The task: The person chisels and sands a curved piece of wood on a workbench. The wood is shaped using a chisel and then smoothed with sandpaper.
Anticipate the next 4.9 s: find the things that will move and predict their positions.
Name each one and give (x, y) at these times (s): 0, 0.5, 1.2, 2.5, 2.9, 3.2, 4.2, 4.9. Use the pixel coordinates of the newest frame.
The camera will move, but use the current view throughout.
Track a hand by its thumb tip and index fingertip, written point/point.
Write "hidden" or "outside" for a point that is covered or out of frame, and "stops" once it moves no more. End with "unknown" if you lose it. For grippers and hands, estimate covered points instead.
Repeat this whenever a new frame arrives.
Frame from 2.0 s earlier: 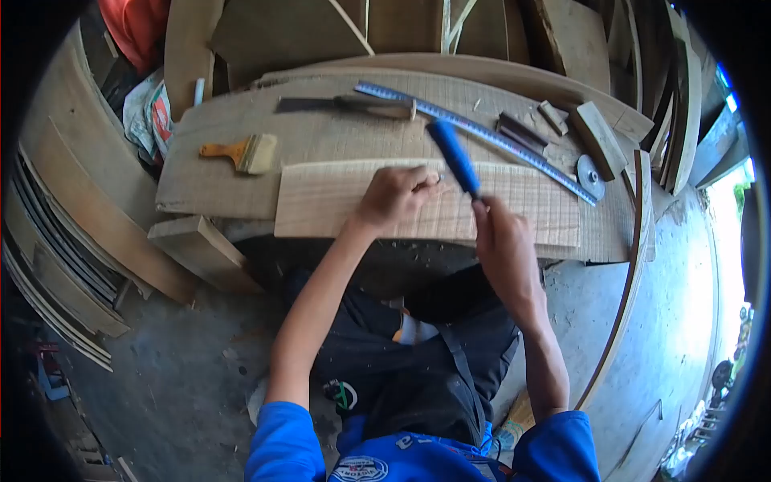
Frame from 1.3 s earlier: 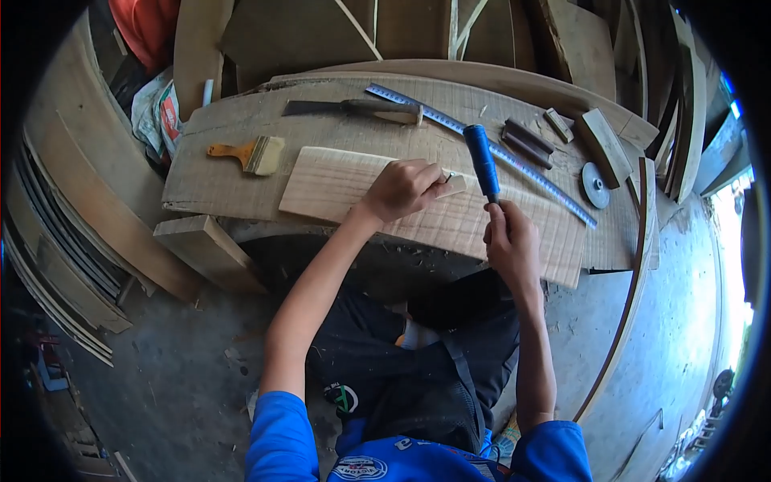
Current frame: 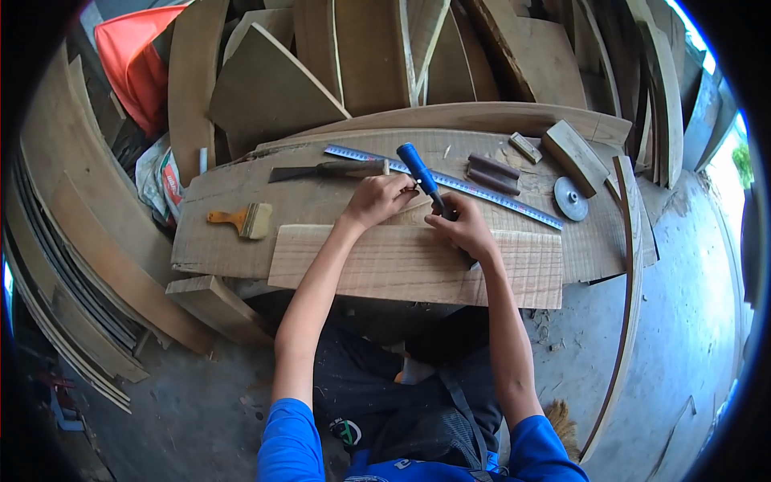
blue-handled chisel: (438, 205) (446, 199) (443, 202) (444, 198) (425, 183) (426, 198) (456, 222) (458, 220)
small metal nail: (416, 184) (388, 173) (405, 187) (408, 192) (411, 192) (411, 191) (406, 193) (402, 191)
left hand: (415, 193)/(408, 187) (393, 182)/(386, 185) (408, 196)/(404, 198) (410, 198)/(402, 201) (415, 199)/(403, 202) (414, 199)/(402, 203) stops
right hand: (428, 218)/(434, 212) (437, 207)/(439, 208) (431, 210)/(438, 211) (432, 207)/(442, 207) (418, 193)/(424, 190) (421, 201)/(429, 204) (452, 218)/(451, 234) (454, 218)/(449, 226)

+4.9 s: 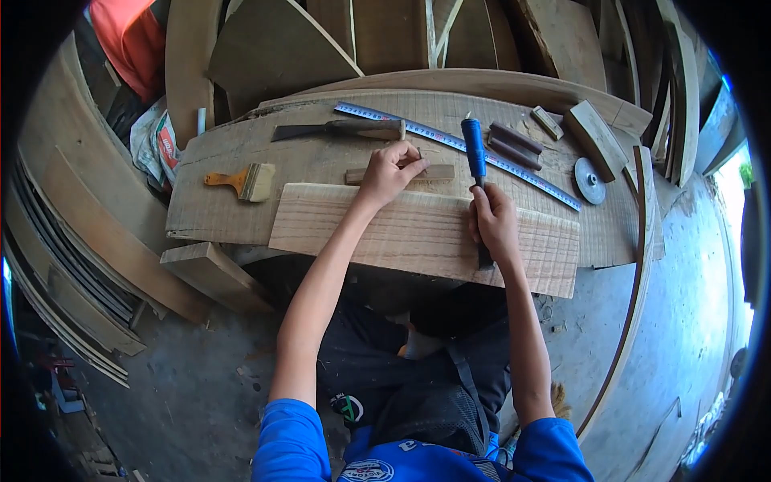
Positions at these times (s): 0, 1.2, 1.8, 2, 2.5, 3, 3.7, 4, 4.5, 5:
blue-handled chisel: (479, 190) (457, 160) (468, 182) (460, 192) (471, 173) (475, 193) stops
right hand: (476, 188)/(469, 196) (452, 171)/(456, 180) (461, 190)/(470, 200) (457, 190)/(466, 200) (461, 180)/(467, 191) (470, 191)/(463, 198) stops

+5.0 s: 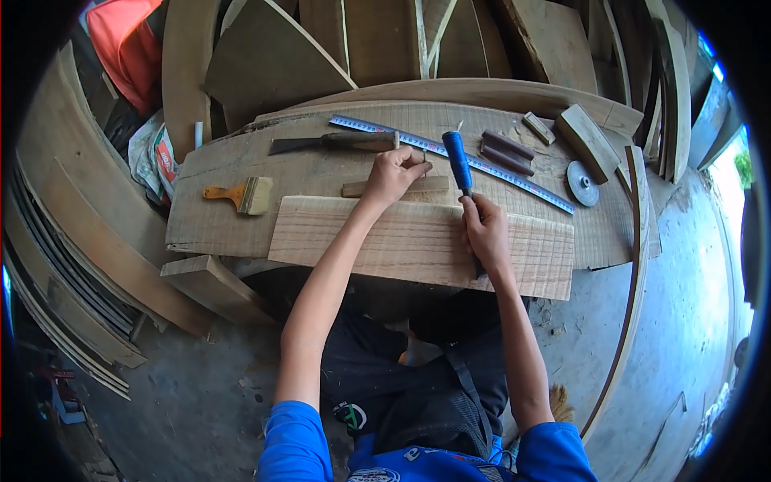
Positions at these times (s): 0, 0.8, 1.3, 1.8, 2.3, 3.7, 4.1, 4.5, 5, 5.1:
blue-handled chisel: (467, 200) (463, 165) (466, 176) (475, 216) (476, 212) (473, 212) (447, 192) (459, 186) (455, 192) (472, 193)
right hand: (464, 199)/(460, 208) (451, 178)/(459, 183) (458, 184)/(462, 190) (471, 213)/(471, 209) (471, 212)/(470, 209) (469, 209)/(470, 207) (444, 189)/(449, 191) (458, 187)/(461, 193) (457, 185)/(462, 190) (465, 198)/(468, 203)

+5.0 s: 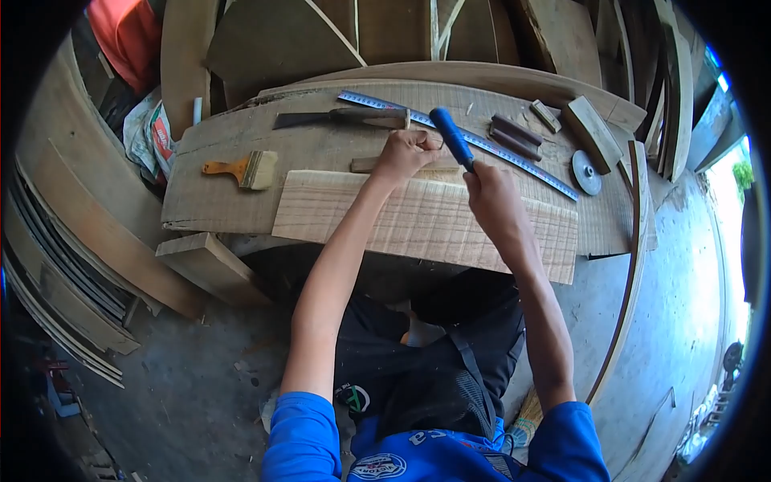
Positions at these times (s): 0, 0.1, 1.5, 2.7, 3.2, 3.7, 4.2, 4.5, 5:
blue-handled chisel: (471, 170) (485, 173) (484, 193) (482, 193) (469, 156) (474, 154) (477, 182) (486, 195) (484, 194)
right hand: (473, 163)/(477, 168) (478, 177)/(481, 183) (482, 192)/(475, 189) (481, 192)/(475, 190) (464, 167)/(460, 166) (466, 163)/(468, 167) (474, 178)/(475, 186) (481, 192)/(476, 200) (482, 194)/(476, 195)

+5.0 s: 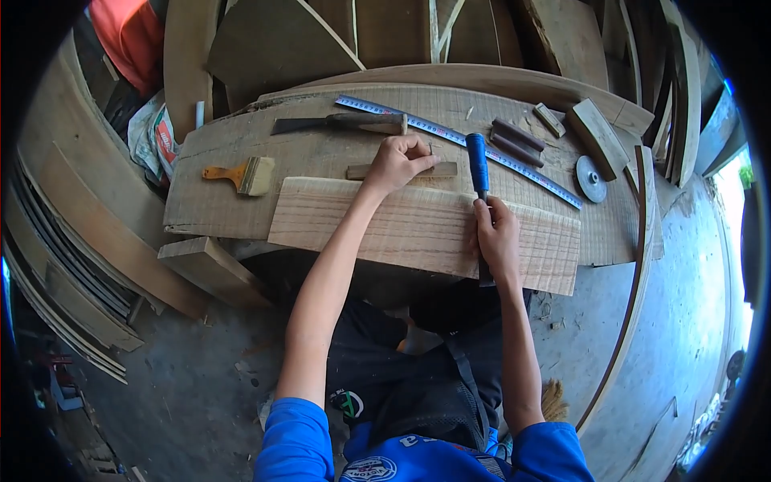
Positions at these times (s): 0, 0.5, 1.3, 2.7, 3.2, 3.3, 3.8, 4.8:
blue-handled chisel: (482, 202) (483, 203) (476, 201) (468, 166) (475, 207) stops
right hand: (479, 202)/(474, 203) (479, 202)/(474, 203) (472, 200)/(468, 205) (464, 171)/(468, 183) (470, 204)/(467, 215) stops

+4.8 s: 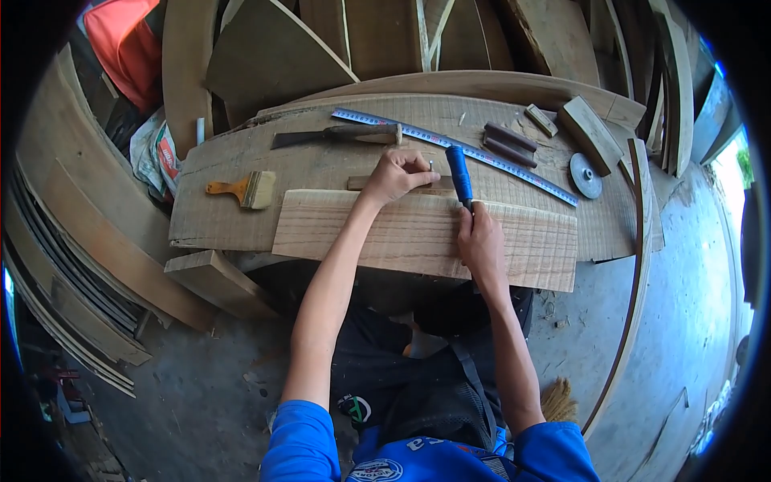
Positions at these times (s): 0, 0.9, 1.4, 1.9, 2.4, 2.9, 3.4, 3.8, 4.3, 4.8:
blue-handled chisel: (467, 210) (467, 209) (467, 209) (466, 209) (460, 204) (460, 202) (470, 187) (468, 194) (478, 192) (477, 188)

